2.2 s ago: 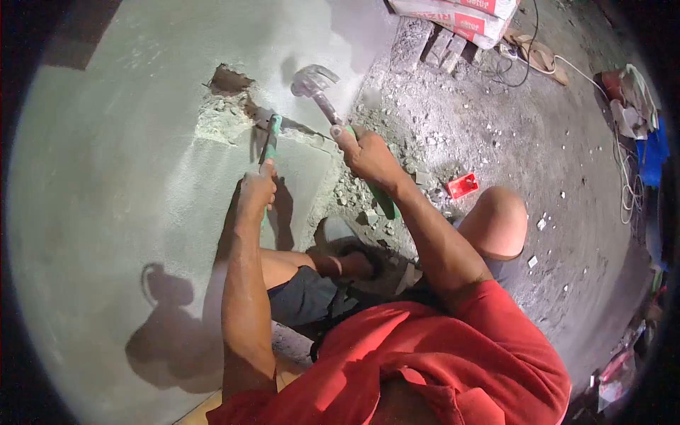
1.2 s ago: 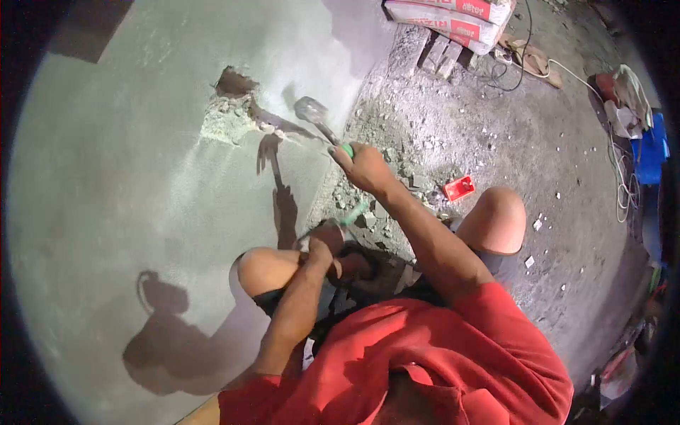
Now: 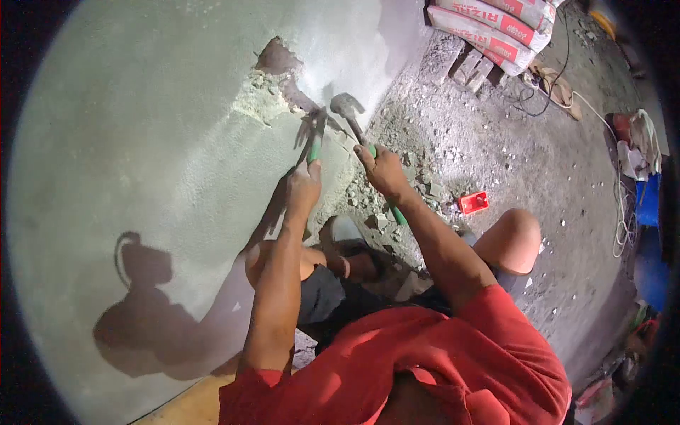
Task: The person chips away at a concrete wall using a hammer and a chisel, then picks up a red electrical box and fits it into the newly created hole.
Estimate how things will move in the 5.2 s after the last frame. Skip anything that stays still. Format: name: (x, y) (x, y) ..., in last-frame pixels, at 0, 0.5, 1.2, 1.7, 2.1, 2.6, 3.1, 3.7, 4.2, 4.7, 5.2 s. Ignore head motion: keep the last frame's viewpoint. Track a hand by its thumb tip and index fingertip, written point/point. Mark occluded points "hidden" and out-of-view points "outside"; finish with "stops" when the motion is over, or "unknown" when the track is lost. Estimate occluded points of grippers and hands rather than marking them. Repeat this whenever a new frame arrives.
claw hammer with green handle: (368, 150) (381, 147) (402, 154) (404, 150) (366, 154) (396, 153) (396, 146) (384, 155) (396, 154) (389, 163) (372, 159)
chisel with green pipe handle: (313, 155) (318, 160) (329, 169) (320, 155) (324, 158) (329, 158) (324, 150) (322, 154) (327, 164) (327, 162) (332, 161)
left hand: (317, 157)/(311, 168) (324, 160)/(316, 171) (328, 172)/(322, 181) (324, 156)/(316, 164) (326, 161)/(319, 163) (331, 160)/(320, 167) (330, 151)/(318, 160) (329, 153)/(319, 160) (332, 166)/(323, 174) (329, 161)/(329, 172) (336, 158)/(334, 164)
right hand: (358, 148)/(371, 157) (371, 145)/(385, 156) (396, 146)/(398, 162) (399, 143)/(399, 162) (357, 151)/(368, 158) (386, 148)/(389, 165) (384, 144)/(379, 161) (375, 146)/(375, 167) (391, 150)/(388, 170) (375, 177)/(380, 180) (363, 164)/(374, 160)

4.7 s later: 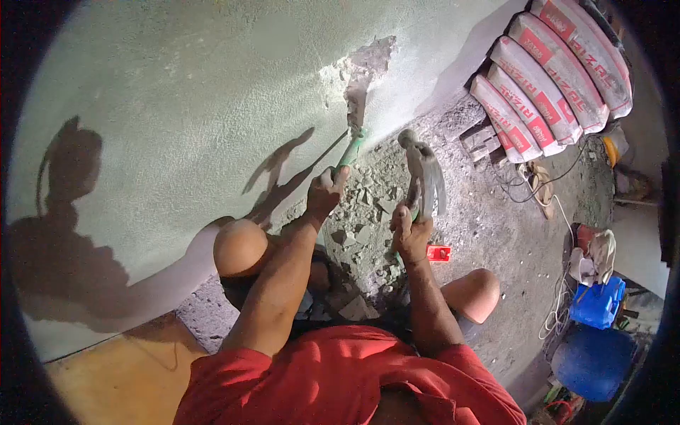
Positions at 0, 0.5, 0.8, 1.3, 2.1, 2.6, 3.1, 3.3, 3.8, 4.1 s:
claw hammer with green handle: (414, 197) (388, 184) (408, 186) (415, 201) (387, 190) (396, 183) (417, 186) (475, 184) (484, 204) (489, 206)
chisel with green pipe handle: (342, 167) (347, 168) (353, 162) (357, 180) (343, 172) (346, 171) (364, 160) (358, 161) (343, 201) (303, 205)
left hand: (346, 167)/(338, 177) (354, 167)/(346, 172) (354, 165)/(346, 174) (364, 183)/(352, 192) (348, 173)/(335, 183) (352, 168)/(341, 179) (369, 152)/(371, 173) (363, 154)/(365, 172) (350, 211)/(336, 197) (304, 217)/(292, 202)
right hand: (399, 204)/(397, 207) (379, 185)/(388, 186) (385, 180)/(387, 184) (414, 192)/(405, 209) (384, 183)/(377, 198) (390, 174)/(386, 186) (412, 177)/(409, 193) (468, 174)/(461, 194) (482, 189)/(475, 194) (500, 195)/(489, 199)

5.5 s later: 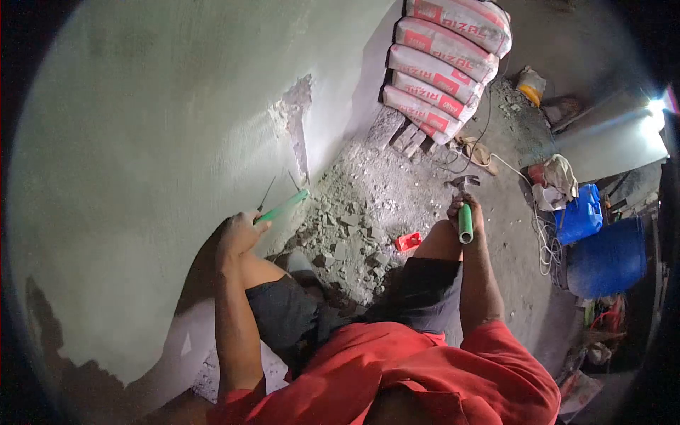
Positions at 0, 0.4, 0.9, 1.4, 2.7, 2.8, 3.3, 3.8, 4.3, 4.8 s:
claw hammer with green handle: (464, 206) (464, 201) (467, 201) (467, 211) (473, 209) (473, 213) (472, 181) (463, 194) (468, 191) (442, 199)
chisel with green pipe handle: (266, 217) (272, 220) (271, 222) (272, 220) (283, 219) (293, 217) (323, 182) (328, 209) (338, 202) (316, 192)
left hand: (268, 220)/(260, 217) (271, 223)/(262, 221) (269, 225)/(257, 222) (268, 224)/(257, 221) (282, 223)/(273, 215) (291, 222)/(283, 214) (324, 192)/(314, 185) (329, 213)/(322, 216) (341, 214)/(334, 218) (321, 193)/(316, 205)
right hand: (464, 190)/(463, 194) (460, 193)/(458, 197) (464, 192)/(460, 198) (463, 193)/(460, 199) (470, 198)/(467, 203) (470, 200)/(466, 205) (469, 185)/(461, 180) (461, 198)/(453, 199) (461, 198)/(457, 201) (428, 200)/(430, 202)

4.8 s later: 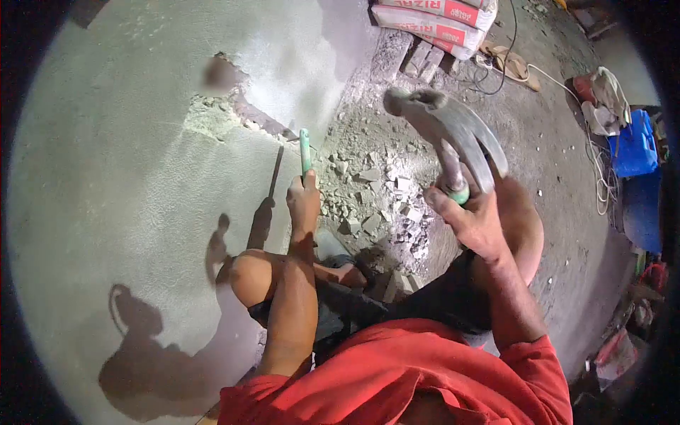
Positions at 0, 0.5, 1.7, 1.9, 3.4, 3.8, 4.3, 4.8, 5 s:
claw hammer with green handle: (455, 183) (374, 154) (329, 155) (326, 161) (359, 148) (308, 151) (318, 132) (375, 164) (378, 153)
chisel with green pipe handle: (306, 170) (297, 172) (287, 171) (286, 167) (292, 170) (283, 174) (284, 170) (357, 207) (314, 166)
left hand: (310, 171)/(312, 183) (307, 178)/(294, 184) (287, 174)/(290, 187) (288, 169)/(293, 184) (298, 170)/(291, 180) (286, 164)/(292, 173) (289, 168)/(294, 175) (343, 205)/(333, 205) (322, 169)/(314, 177)
right hand: (429, 192)/(437, 186) (374, 149)/(367, 169) (327, 148)/(329, 172) (315, 156)/(321, 174) (357, 139)/(353, 163) (304, 147)/(319, 155) (310, 134)/(325, 143) (370, 159)/(379, 171) (370, 144)/(377, 158)

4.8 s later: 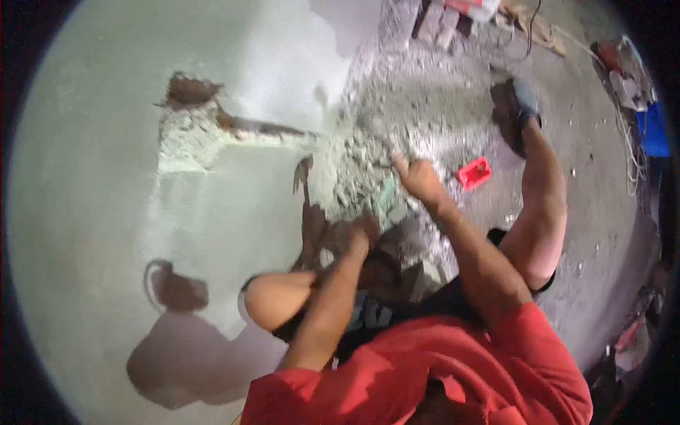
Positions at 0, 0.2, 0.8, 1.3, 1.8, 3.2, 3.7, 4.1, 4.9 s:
claw hammer with green handle: (395, 159) (399, 150) (376, 155) (375, 156) (354, 166) (379, 151) (330, 142) (313, 149) (388, 156)
chisel with green pipe handle: (379, 202) (326, 169) (304, 181) (304, 180) (294, 183) (308, 182) (291, 176) (296, 182) (308, 182)
left hand: (365, 201)/(354, 200) (334, 173)/(327, 180) (310, 180)/(304, 191) (310, 180)/(303, 191) (302, 182)/(301, 192) (313, 179)/(320, 190) (289, 170)/(303, 184) (295, 171)/(307, 185) (313, 180)/(312, 192)
right hand: (389, 157)/(401, 165) (387, 142)/(398, 154) (366, 152)/(371, 166) (362, 155)/(370, 169) (337, 170)/(347, 174) (365, 149)/(376, 155) (321, 157)/(344, 153) (310, 169)/(334, 155) (374, 158)/(387, 165)

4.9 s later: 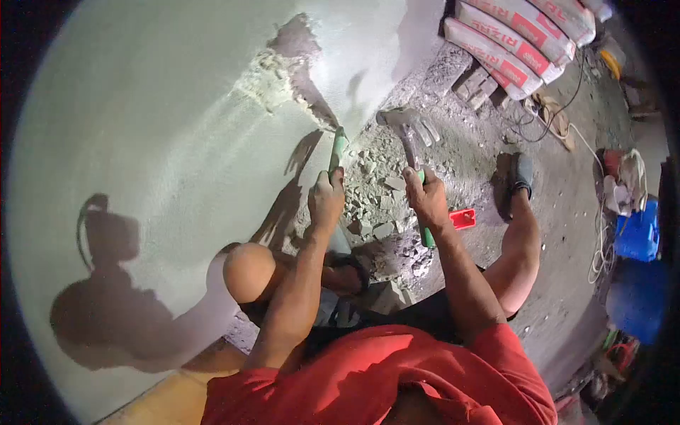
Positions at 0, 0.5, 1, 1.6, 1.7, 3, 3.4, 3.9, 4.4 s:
claw hammer with green handle: (416, 172) (424, 175) (393, 152) (373, 146) (374, 143) (420, 178) (403, 167) (397, 168) (459, 144)
chisel with green pipe handle: (335, 168) (330, 153) (331, 144) (327, 148) (328, 148) (337, 154) (336, 153) (337, 153) (343, 162)
left hand: (341, 167)/(332, 179) (333, 152)/(332, 164) (335, 144)/(338, 158) (330, 145)/(338, 158) (327, 144)/(339, 161) (341, 152)/(334, 163) (341, 150)/(333, 163) (343, 151)/(334, 161) (354, 158)/(354, 168)
right hand: (407, 169)/(411, 180) (404, 180)/(411, 181) (371, 156)/(379, 149) (360, 155)/(377, 153) (355, 153)/(372, 150) (395, 180)/(399, 179) (377, 166)/(381, 171) (374, 165)/(379, 164) (452, 148)/(459, 153)

